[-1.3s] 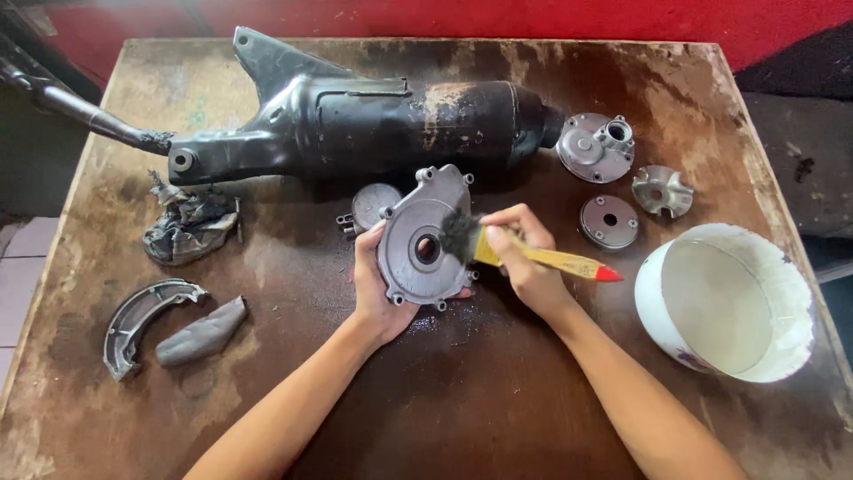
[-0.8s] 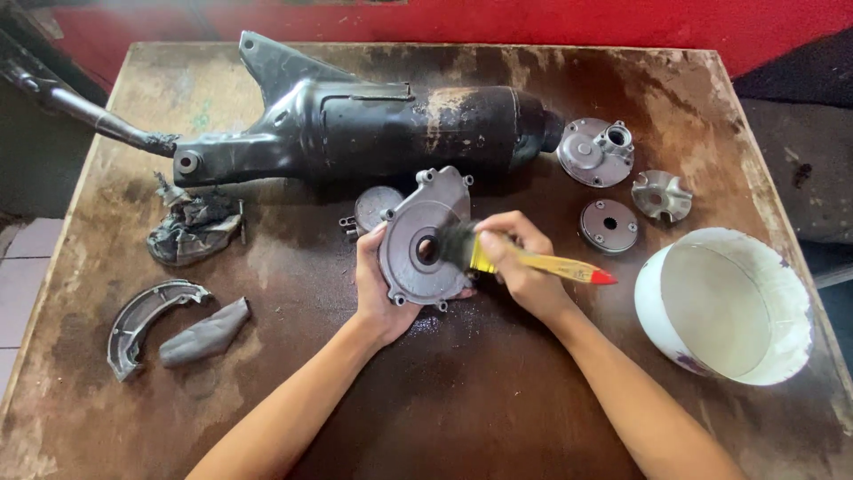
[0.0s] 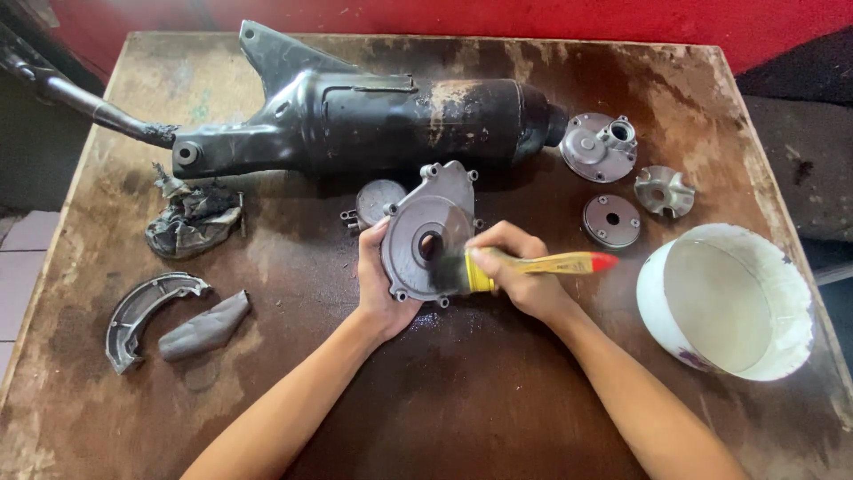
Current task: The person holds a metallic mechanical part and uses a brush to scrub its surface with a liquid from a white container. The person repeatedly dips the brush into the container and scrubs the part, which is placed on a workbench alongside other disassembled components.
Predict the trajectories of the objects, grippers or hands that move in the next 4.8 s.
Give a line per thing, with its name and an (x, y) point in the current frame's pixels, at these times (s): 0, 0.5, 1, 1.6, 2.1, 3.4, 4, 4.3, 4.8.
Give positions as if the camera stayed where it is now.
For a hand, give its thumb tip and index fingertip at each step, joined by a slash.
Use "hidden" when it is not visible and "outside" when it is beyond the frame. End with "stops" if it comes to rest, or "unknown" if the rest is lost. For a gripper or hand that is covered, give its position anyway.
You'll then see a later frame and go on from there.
yellow paintbrush with red tip: (520, 267) (513, 272) (519, 259) (504, 284) (516, 263) (527, 256) (523, 260) (524, 278) (523, 271)
left hand: (380, 221)/(426, 214) (376, 224)/(427, 217) (380, 220)/(432, 212) (382, 227)/(433, 222) (392, 223)/(441, 220) (390, 224)/(442, 222) (388, 226)/(443, 224) (380, 227)/(430, 222) (380, 227)/(432, 218)
right hand: (474, 262)/(468, 259) (482, 248)/(481, 237) (494, 229)/(492, 220) (481, 242)/(483, 227) (494, 223)/(499, 205) (480, 240)/(479, 224) (503, 223)/(503, 211) (495, 237)/(494, 230) (499, 226)/(497, 219)

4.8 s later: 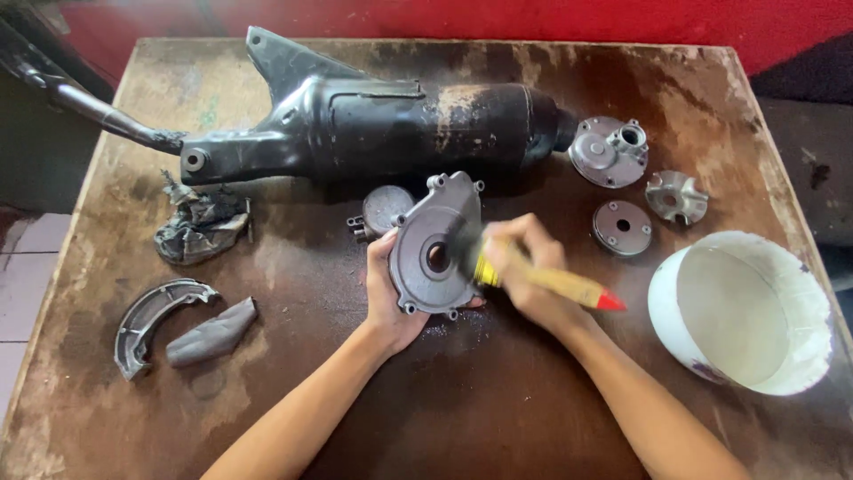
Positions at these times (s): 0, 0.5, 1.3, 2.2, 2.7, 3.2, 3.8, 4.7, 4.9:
yellow paintbrush with red tip: (532, 276) (540, 258) (550, 269) (511, 301) (498, 302) (501, 294) (530, 291) (540, 264) (529, 273)
right hand: (508, 230)/(506, 223) (506, 234)/(504, 225) (515, 232)/(511, 222) (470, 288)/(464, 272) (458, 295)/(455, 270) (467, 267)/(470, 244) (482, 287)/(474, 277) (499, 246)/(491, 239) (478, 276)/(471, 271)

